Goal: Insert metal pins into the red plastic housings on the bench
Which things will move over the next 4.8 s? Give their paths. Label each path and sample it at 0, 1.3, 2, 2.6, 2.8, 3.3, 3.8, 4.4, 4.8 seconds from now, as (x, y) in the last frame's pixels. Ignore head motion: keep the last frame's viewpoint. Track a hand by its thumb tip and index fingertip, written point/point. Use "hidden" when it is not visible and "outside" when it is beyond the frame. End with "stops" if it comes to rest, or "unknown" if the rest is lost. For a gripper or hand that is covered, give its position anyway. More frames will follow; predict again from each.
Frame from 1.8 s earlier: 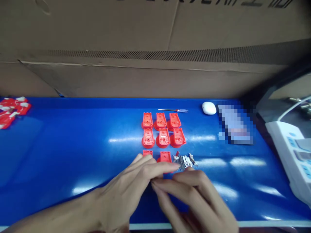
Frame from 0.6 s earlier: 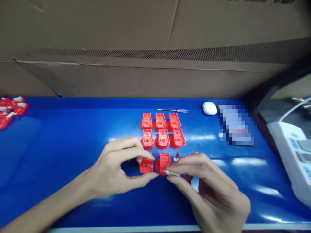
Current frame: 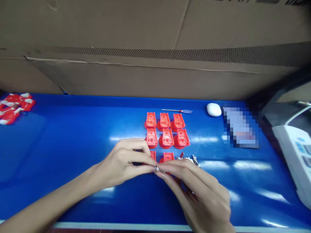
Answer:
red plastic housing: (168, 158) (168, 158) (168, 158) (168, 158) (168, 158) (168, 158) (169, 164) (183, 181) (172, 185)
metal pin with white collar: hidden hidden hidden hidden (179, 162) (179, 162) (179, 162) (211, 173) (201, 175)
left hand: (157, 167)/(159, 167) (156, 170)/(157, 170) (156, 168)/(158, 169) (158, 172)/(160, 158) (157, 179)/(160, 154) (154, 175)/(157, 152) (158, 180)/(159, 151) (166, 203)/(158, 152) (174, 214)/(162, 165)
right hand: (167, 174)/(161, 169) (164, 176)/(158, 170) (160, 175)/(154, 169) (162, 174)/(157, 162) (174, 175)/(170, 156) (192, 163)/(188, 154) (172, 173)/(174, 153) (182, 194)/(187, 161) (169, 201)/(175, 163)

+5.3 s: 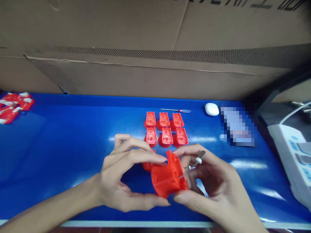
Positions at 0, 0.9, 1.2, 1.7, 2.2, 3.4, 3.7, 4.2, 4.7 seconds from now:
red plastic housing: (169, 176) (168, 175) (169, 175) (170, 174) (171, 171) (173, 187) (173, 190) (172, 189) (169, 176)
metal pin with white collar: (195, 164) (195, 169) (198, 173) hidden hidden hidden hidden hidden hidden
left hand: (173, 211)/(164, 163) (171, 205)/(172, 164) (172, 206)/(171, 166) (172, 207)/(172, 167) (174, 201)/(166, 161) (183, 213)/(176, 177) (183, 225)/(168, 196) (182, 222)/(170, 194) (163, 188)/(164, 189)
right hand: (168, 194)/(174, 158) (182, 176)/(183, 178) (183, 175)/(184, 181) (191, 182)/(184, 184) (190, 180)/(181, 181) (180, 186)/(175, 189) (178, 188)/(178, 198) (182, 192)/(179, 192) (185, 185)/(180, 186)

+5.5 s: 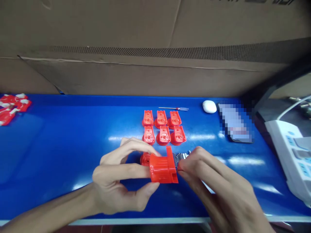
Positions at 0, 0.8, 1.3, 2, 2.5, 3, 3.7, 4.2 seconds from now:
red plastic housing: (164, 168) (167, 166) (174, 160) (166, 160) stops
metal pin with white collar: hidden (191, 179) (206, 174) (180, 166) (179, 164) (178, 163) stops
left hand: (157, 177)/(161, 181) (159, 180)/(152, 173) (145, 161)/(134, 169) (141, 160)/(137, 164) (148, 168)/(151, 142) (149, 166)/(152, 149) stops
right hand: (185, 178)/(177, 186) (166, 182)/(177, 146) (177, 172)/(182, 149) (172, 169)/(167, 148) (172, 170)/(168, 150) (171, 169)/(167, 148) (190, 167)/(184, 160) (190, 164)/(180, 161)

